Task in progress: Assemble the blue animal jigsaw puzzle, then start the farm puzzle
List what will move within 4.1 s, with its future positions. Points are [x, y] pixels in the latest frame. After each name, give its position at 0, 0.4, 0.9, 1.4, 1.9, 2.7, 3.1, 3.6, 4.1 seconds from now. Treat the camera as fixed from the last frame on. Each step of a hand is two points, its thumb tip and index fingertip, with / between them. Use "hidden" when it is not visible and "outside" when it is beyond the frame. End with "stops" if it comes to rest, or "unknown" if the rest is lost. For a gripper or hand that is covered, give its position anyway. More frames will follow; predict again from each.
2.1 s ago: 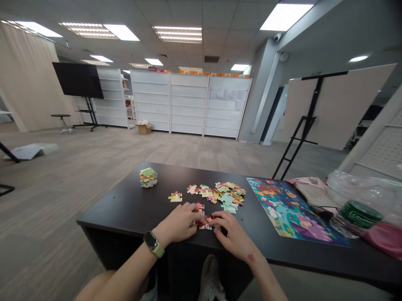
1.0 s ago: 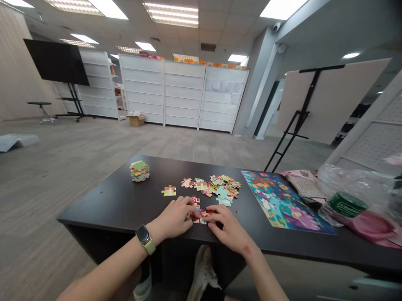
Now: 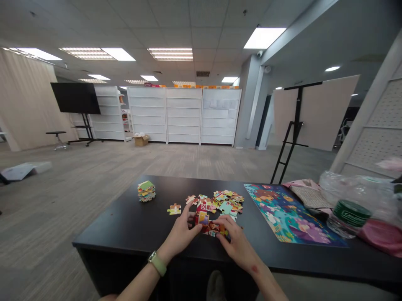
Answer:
red barn window puzzle section: [202, 215] [205, 213] [204, 215] [193, 219] [193, 225] [193, 218] stops
left hand: [201, 225]/[194, 201] [207, 215]/[204, 215] [205, 215]/[202, 215] [194, 218]/[192, 206] [196, 228]/[197, 222] [193, 224]/[197, 223] [192, 224]/[196, 223] [198, 237]/[199, 225] [195, 234]/[198, 226]
right hand: [221, 235]/[212, 225] [223, 228]/[218, 215] [219, 228]/[217, 226] [224, 222]/[222, 218] [217, 228]/[216, 230] [212, 204]/[206, 197] [212, 207]/[205, 203] [211, 202]/[209, 198] [210, 196]/[209, 193]

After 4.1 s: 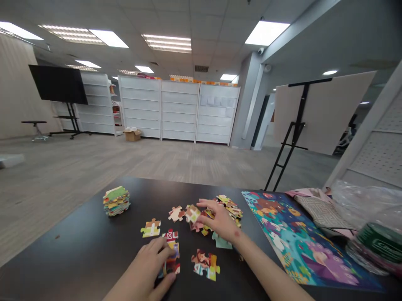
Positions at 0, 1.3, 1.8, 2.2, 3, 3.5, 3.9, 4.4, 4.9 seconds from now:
red barn window puzzle section: [172, 248] [169, 253] [169, 253] [169, 253] [170, 253] [158, 255] [159, 254] [163, 256] [162, 256]
dark red puzzle piece: hidden hidden hidden [208, 223] [202, 218] [168, 270] [168, 269] [175, 265] [175, 265]
left hand: [173, 275]/[180, 259] [158, 258]/[168, 246] [166, 264]/[173, 251] [165, 265]/[173, 246] [171, 273]/[177, 247] [157, 282]/[166, 255] [158, 280]/[167, 273] [158, 274]/[165, 266] [164, 277]/[178, 265]
right hand: [200, 212]/[199, 206] [211, 222]/[207, 222] [214, 220]/[205, 217] [210, 230]/[205, 227] [206, 213]/[200, 208] [176, 261]/[167, 265] [181, 269]/[167, 264] [193, 232]/[186, 234] [204, 229]/[195, 228]

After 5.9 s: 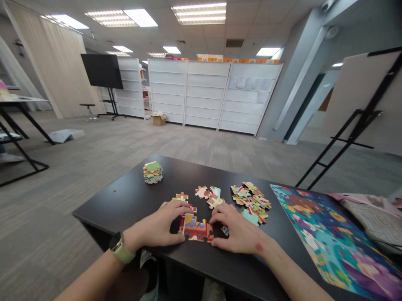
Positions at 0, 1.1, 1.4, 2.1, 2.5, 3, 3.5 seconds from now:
red barn window puzzle section: [190, 222] [193, 222] [196, 229] stops
dark red puzzle piece: [202, 232] [205, 232] [211, 239] stops
left hand: [181, 240]/[195, 213] [184, 237]/[193, 225] [193, 230]/[201, 227] [195, 227]/[202, 219] [196, 230]/[202, 215] [197, 240]/[207, 224] [202, 242]/[209, 220]
right hand: [213, 245]/[211, 229] [212, 229]/[205, 217] [263, 180]/[249, 178] [247, 201]/[237, 198] [243, 206]/[228, 191] [241, 214]/[226, 199] [235, 215]/[225, 206]

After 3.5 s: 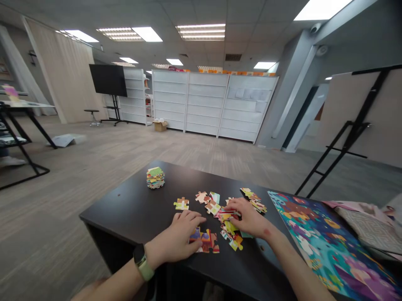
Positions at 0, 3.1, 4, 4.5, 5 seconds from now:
red and white striped puzzle piece: [225, 214] [210, 231] stops
mint and lime green puzzle piece: hidden [233, 213] [203, 202] [205, 208] [215, 208]
left hand: [202, 243]/[209, 223] [205, 243]/[209, 247] [197, 208]/[200, 203] [199, 202]/[207, 201] [207, 234]/[207, 212]
right hand: [233, 220]/[224, 211] [231, 218]/[230, 205] [222, 205]/[218, 205] [215, 211]/[209, 200] [221, 208]/[217, 203]

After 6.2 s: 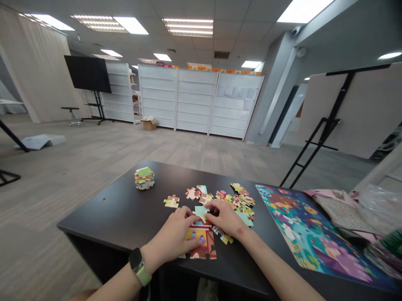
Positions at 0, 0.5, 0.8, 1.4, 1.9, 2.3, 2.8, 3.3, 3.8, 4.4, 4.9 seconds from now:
mint and lime green puzzle piece: [202, 213] [198, 217] [198, 217] [200, 218] [200, 218] [200, 218] [200, 218] [200, 218] [200, 218] [201, 216] [206, 203]
mint puzzle piece with red roof: [202, 190] [202, 190] [202, 190] [202, 190] [202, 190] [204, 191] [201, 185] [183, 214] stops
yellow-green puzzle piece with brown tab: [171, 201] [171, 201] [171, 201] [173, 202] [172, 200] [170, 193] stops
left hand: [201, 243]/[203, 222] [196, 245]/[199, 223] [193, 243]/[195, 215] [170, 211]/[175, 202] [171, 202]/[175, 198] [200, 193]/[207, 189] [202, 188]/[206, 184] [184, 209]/[181, 206] [184, 209]/[183, 207] [183, 212]/[186, 210] [183, 212]/[187, 212]
right hand: [208, 215]/[204, 208] [205, 219]/[201, 219] [204, 220]/[202, 222] [222, 199]/[214, 200] [234, 196]/[225, 187] [219, 206]/[206, 204] [225, 205]/[216, 208] [224, 205]/[215, 207] [221, 204]/[214, 206] [201, 222]/[203, 214] [210, 200]/[208, 199]

